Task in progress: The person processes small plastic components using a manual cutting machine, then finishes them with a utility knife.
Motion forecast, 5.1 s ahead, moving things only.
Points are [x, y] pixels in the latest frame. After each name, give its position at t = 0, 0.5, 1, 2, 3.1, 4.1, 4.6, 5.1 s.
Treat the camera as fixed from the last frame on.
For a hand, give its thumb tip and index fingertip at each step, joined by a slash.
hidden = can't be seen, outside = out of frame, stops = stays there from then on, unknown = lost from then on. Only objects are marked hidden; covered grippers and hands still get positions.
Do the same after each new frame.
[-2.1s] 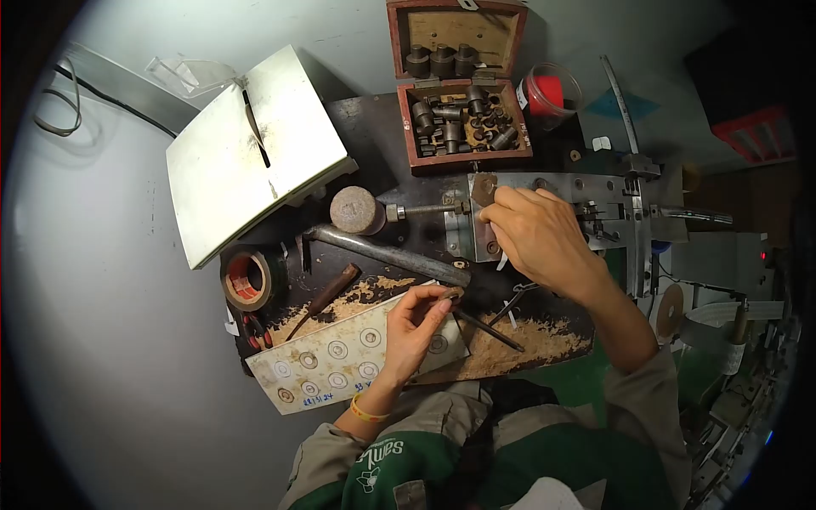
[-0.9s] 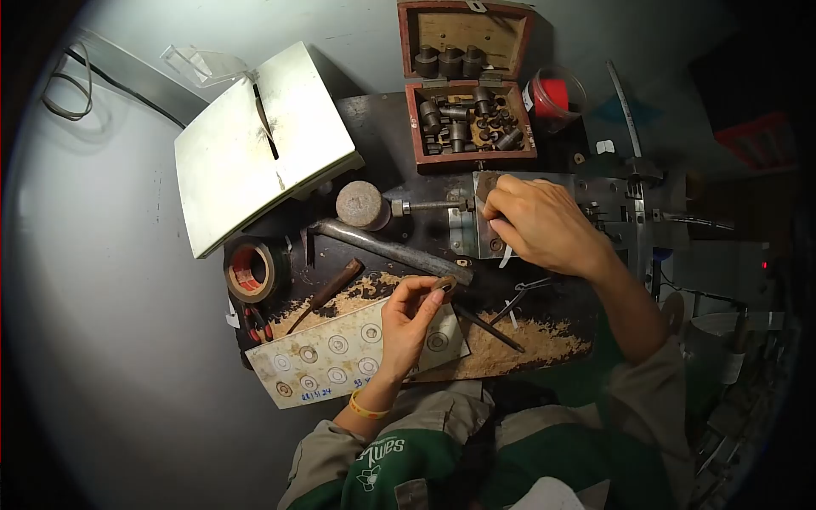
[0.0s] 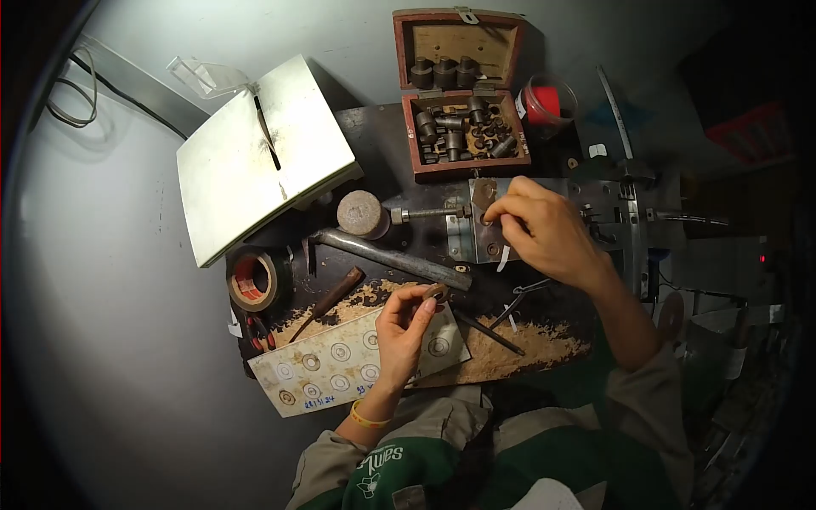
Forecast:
wooden-handled scraper knife: [330, 300] [330, 300] [330, 300] [327, 303] [443, 342] [544, 328] [555, 279] [563, 265]
small metal ring die: [435, 292] [464, 294] [435, 303] [377, 330] stops
small white plastic piece: hidden hidden hidden [226, 334] [201, 344] [470, 260] [488, 217] [485, 215]
left hand: [431, 301]/[429, 289] [463, 306]/[456, 296] [447, 313]/[430, 289] [310, 321]/[305, 318] [206, 347]/[205, 345] [485, 281]/[441, 249] [479, 246]/[492, 228] [473, 255]/[492, 230]
right hand: [511, 217]/[501, 212] [504, 314]/[507, 304] [500, 323]/[503, 314] [450, 368]/[445, 357] [449, 372]/[449, 352] [557, 367]/[559, 337] [572, 309]/[570, 289] [587, 299]/[594, 294]

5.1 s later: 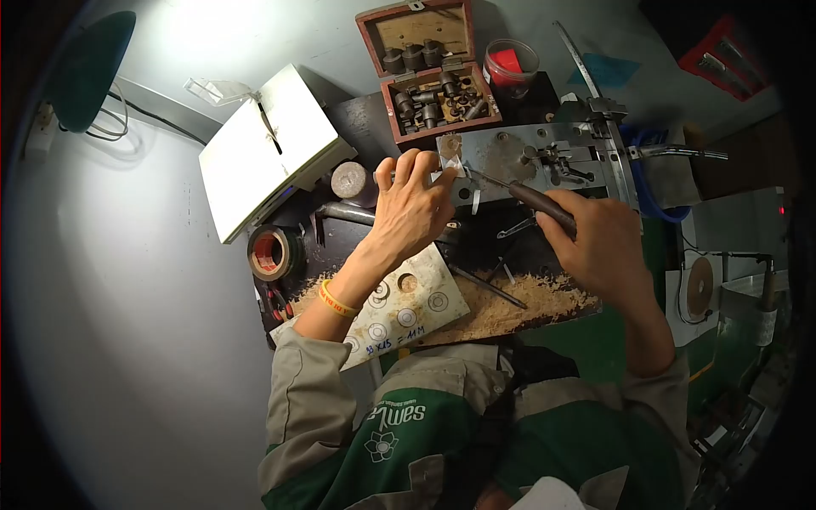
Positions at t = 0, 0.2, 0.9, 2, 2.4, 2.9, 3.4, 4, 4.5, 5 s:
wooden-handled scraper knife: [525, 195] [522, 192] [558, 175] [552, 199] [544, 205] [510, 183] [491, 158] [494, 158] [467, 159] [488, 155]
left hand: [443, 199]/[456, 174] [451, 192]/[454, 172] [447, 174]/[455, 170] [447, 183]/[460, 169] [450, 183]/[453, 174] [445, 176]/[447, 164] [439, 170]/[446, 158] stops
right hand: [546, 218]/[557, 215] [545, 215]/[554, 207] [580, 202]/[584, 189] [573, 226]/[575, 207] [565, 231]/[567, 208] [535, 203]/[532, 187] [511, 160]/[514, 155] [520, 164]/[523, 160] [490, 163]/[496, 157] [512, 163]/[510, 151]

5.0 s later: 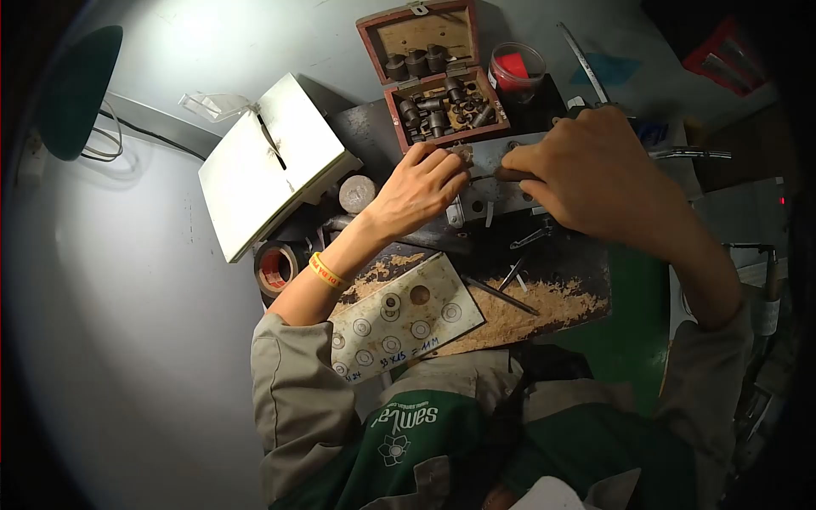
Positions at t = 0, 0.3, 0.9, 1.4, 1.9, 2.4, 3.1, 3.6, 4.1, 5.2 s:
wooden-handled scraper knife: [507, 173] [472, 185] [502, 182] [492, 189] [515, 174] [533, 178] [488, 184] [505, 178] [515, 165] [520, 177]
left hand: [449, 188]/[459, 173] [445, 196]/[453, 180] [450, 191]/[459, 180] [451, 186]/[462, 175] [456, 182]/[461, 173] [464, 179]/[463, 173] [458, 185]/[457, 175] [457, 178]/[463, 170] [453, 174]/[462, 163] [461, 184]/[461, 175]
right hand: [532, 181]/[530, 168] [500, 212]/[513, 206] [535, 196]/[532, 183] [527, 205]/[514, 188] [539, 184]/[534, 170] [562, 196]/[547, 167] [517, 195]/[522, 193] [530, 185]/[528, 175] [538, 174]/[533, 156] [547, 185]/[549, 178]

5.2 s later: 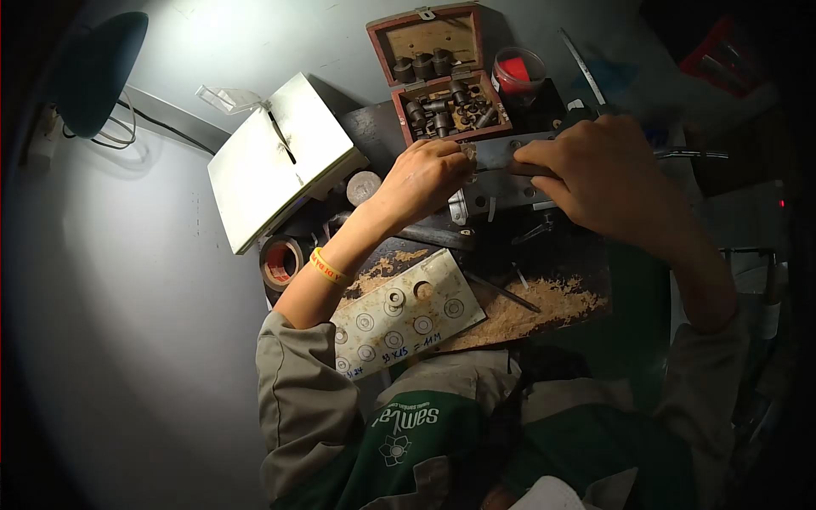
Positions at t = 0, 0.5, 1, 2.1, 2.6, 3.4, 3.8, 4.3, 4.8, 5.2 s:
wooden-handled scraper knife: [520, 167] [525, 171] [491, 174] [520, 164] [512, 171] [511, 165] [517, 156] [489, 174] [512, 163] [527, 149]
right hand: [546, 175]/[548, 168] [550, 179]/[543, 162] [523, 185]/[527, 185] [544, 169]/[543, 161] [537, 177]/[540, 170] [530, 172]/[522, 158] [540, 161]/[532, 148] [531, 204]/[534, 200] [534, 169]/[524, 158] [548, 158]/[539, 143]

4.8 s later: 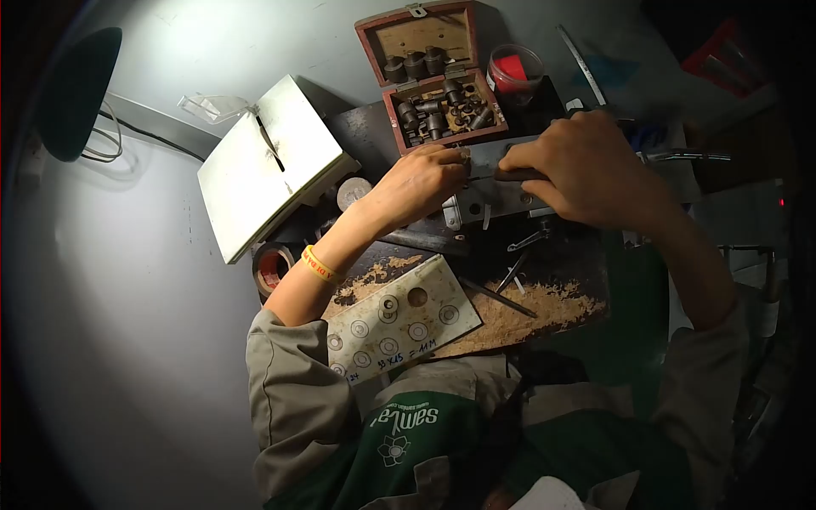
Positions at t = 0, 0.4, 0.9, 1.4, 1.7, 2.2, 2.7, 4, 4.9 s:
wooden-handled scraper knife: [507, 173] [524, 159] [521, 181] [503, 180] [501, 220] [512, 248] [549, 229] [581, 236] [581, 227]
small white plastic piece: hidden [464, 180] [437, 201] [429, 219] [426, 219] [434, 235] [442, 207] hidden hidden
left hand: [461, 185]/[460, 179] [456, 181]/[457, 172] [427, 217]/[426, 204] [427, 230]/[424, 222] [427, 224]/[435, 214] [420, 223]/[433, 232] [440, 214]/[439, 197] [464, 185]/[463, 184] [465, 184]/[464, 179]
right hand: [532, 179]/[521, 167] [546, 168]/[536, 151] [563, 182]/[545, 152] [540, 198]/[522, 166] [528, 232]/[520, 206] [553, 257]/[543, 239] [591, 257]/[589, 234] [605, 265]/[607, 237] [607, 256]/[608, 228]

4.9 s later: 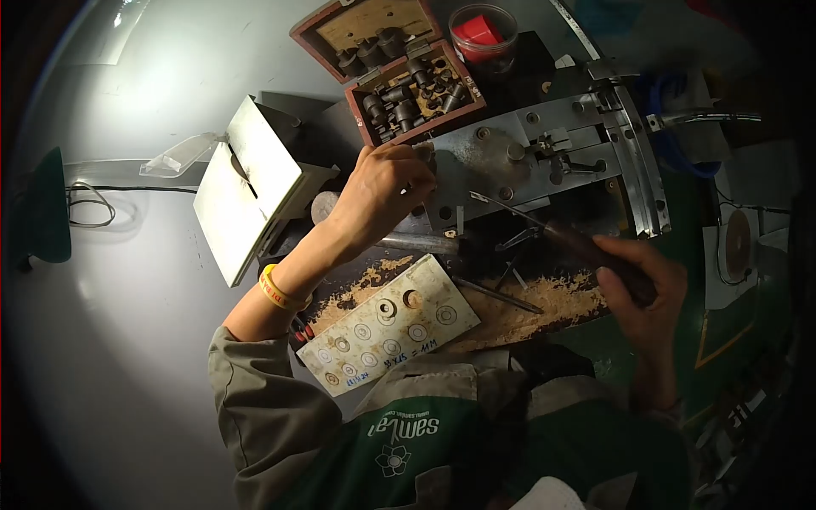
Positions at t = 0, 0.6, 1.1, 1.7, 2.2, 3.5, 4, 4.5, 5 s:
wooden-handled scraper knife: [564, 236] [564, 246] [568, 254] [571, 253] [567, 252] [544, 260] [557, 259] [552, 261] [412, 305]
small white plastic piece: hidden hidden hidden hidden hidden hidden hidden [420, 220] [380, 280]
left hand: [428, 188]/[427, 181] [423, 185]/[425, 183] [426, 188]/[425, 182] [417, 189]/[423, 174] [405, 189]/[413, 177] [406, 223]/[412, 206] [420, 225]/[413, 193] [414, 218]/[414, 192] [382, 287]/[383, 274]
right hand: [600, 271]/[601, 237] [598, 279]/[598, 246] [603, 292]/[604, 257] [606, 291]/[606, 261] [600, 284]/[601, 252] [582, 300]/[584, 267] [590, 290]/[592, 259] [587, 293]/[586, 263] [436, 338]/[423, 312]

